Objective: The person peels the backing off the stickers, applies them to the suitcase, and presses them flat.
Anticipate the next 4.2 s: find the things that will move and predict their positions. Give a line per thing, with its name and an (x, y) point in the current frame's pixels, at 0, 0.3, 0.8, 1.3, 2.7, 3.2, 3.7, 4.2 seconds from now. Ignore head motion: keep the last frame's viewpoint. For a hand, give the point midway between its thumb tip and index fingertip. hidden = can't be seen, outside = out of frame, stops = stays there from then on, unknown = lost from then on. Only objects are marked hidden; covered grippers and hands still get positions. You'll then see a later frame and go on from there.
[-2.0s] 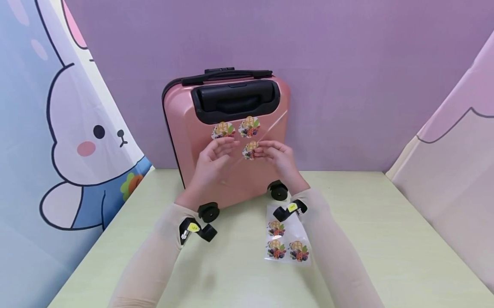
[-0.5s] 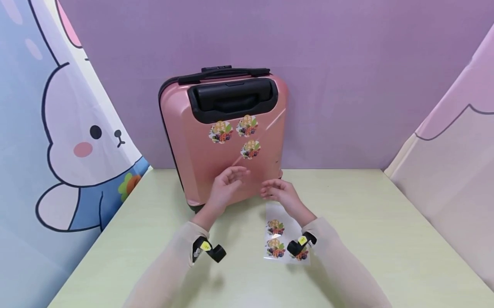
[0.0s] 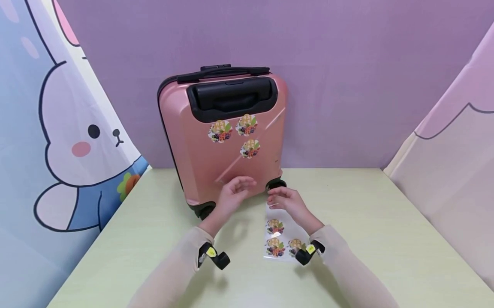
white sticker backing sheet: (285, 232) (285, 232) (285, 232) (285, 232) (288, 229) (286, 229) (281, 223) (279, 214)
round fruit sticker: (275, 227) (275, 227) (275, 227) (275, 227) (276, 223) (275, 221) (273, 218) (270, 215)
round fruit sticker: (296, 247) (296, 247) (296, 247) (296, 247) (301, 241) (300, 235) hidden hidden
left hand: (251, 186) (254, 194) (259, 204) (264, 215) (263, 211) (270, 210) (273, 213) (274, 217)
right hand: (269, 195) (274, 201) (283, 209) (287, 221) (288, 226) (287, 221) (286, 219) (285, 216)

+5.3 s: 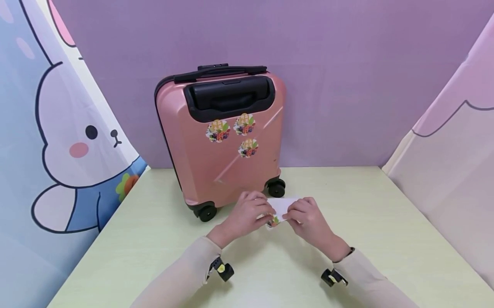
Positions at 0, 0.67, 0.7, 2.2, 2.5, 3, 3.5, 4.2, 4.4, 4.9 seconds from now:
white sticker backing sheet: (280, 212) (279, 213) (279, 213) (275, 225) (275, 231) (277, 235) (279, 236) (282, 237) (282, 236) (281, 225)
round fruit sticker: hidden hidden hidden (287, 226) (288, 233) (290, 234) (292, 240) (295, 241) (294, 241) (290, 232)
left hand: (273, 218) (272, 220) (272, 220) (265, 215) (263, 214) (262, 215) (263, 217) (268, 217) (266, 213) (263, 207)
right hand: (283, 218) (281, 222) (281, 222) (282, 217) (282, 217) (284, 216) (285, 217) (286, 218) (287, 218) (291, 211)

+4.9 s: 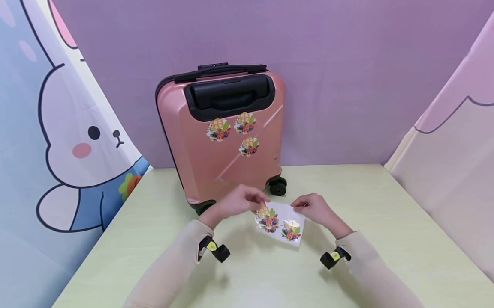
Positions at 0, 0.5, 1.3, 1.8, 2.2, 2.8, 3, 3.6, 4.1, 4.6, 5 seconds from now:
round fruit sticker: (266, 216) (265, 210) (261, 205) (261, 204) (259, 205) (253, 199) (250, 195) (239, 184) (235, 176) (229, 168) (224, 163)
left hand: (264, 205) (258, 199) (252, 193) (252, 191) (252, 192) (244, 182) (240, 176) (228, 166) (219, 161) (212, 154) (203, 151)
right hand: (292, 209) (298, 211) (283, 201) (271, 200) (269, 205) (263, 201) (260, 197) (249, 185) (243, 177) (237, 169) (234, 166)

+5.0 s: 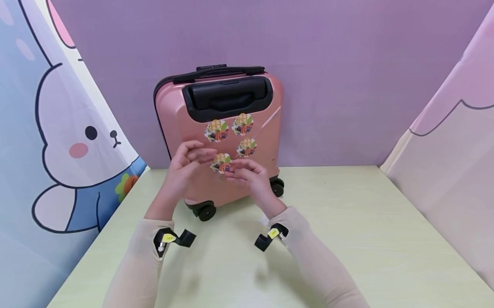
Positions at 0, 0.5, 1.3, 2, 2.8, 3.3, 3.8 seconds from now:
left hand: (201, 152) (192, 156) (199, 161) (199, 161) (189, 152) (181, 148) (181, 148)
right hand: (232, 166) (231, 163) (229, 163) (231, 165) (228, 169) (213, 162) (219, 145)

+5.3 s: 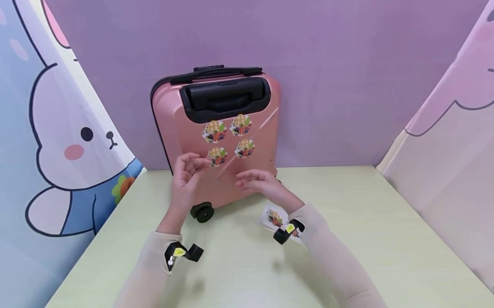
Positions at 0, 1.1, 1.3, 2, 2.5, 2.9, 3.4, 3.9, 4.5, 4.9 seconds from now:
white sticker backing sheet: (279, 223) (279, 223) (279, 223) (279, 223) (283, 227) (282, 226) (278, 223) (269, 220) (267, 222) (265, 218)
round fruit sticker: (296, 231) (296, 231) (296, 231) (296, 231) (293, 232) (291, 232) (286, 229) (278, 228) (276, 230) (273, 227)
left hand: (198, 163) (244, 192) (250, 195) (272, 209) (276, 219) (276, 221) stops
right hand: (239, 180) (277, 201) (284, 204) (300, 218) (298, 223) (298, 221) (293, 212) (286, 212) stops

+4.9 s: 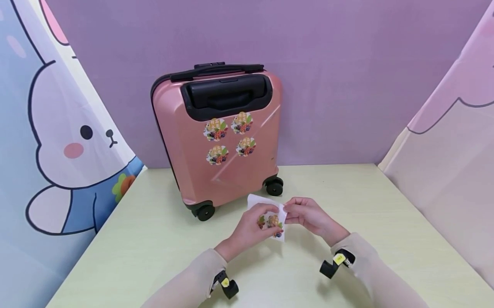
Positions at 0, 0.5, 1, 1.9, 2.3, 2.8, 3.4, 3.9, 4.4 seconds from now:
white sticker backing sheet: (267, 217) (266, 219) (266, 220) (269, 224) (268, 223) (265, 223) (264, 229) stops
left hand: (279, 221) (276, 220) (274, 219) (278, 222) (277, 221) (273, 219) (272, 220) (270, 219) (266, 217)

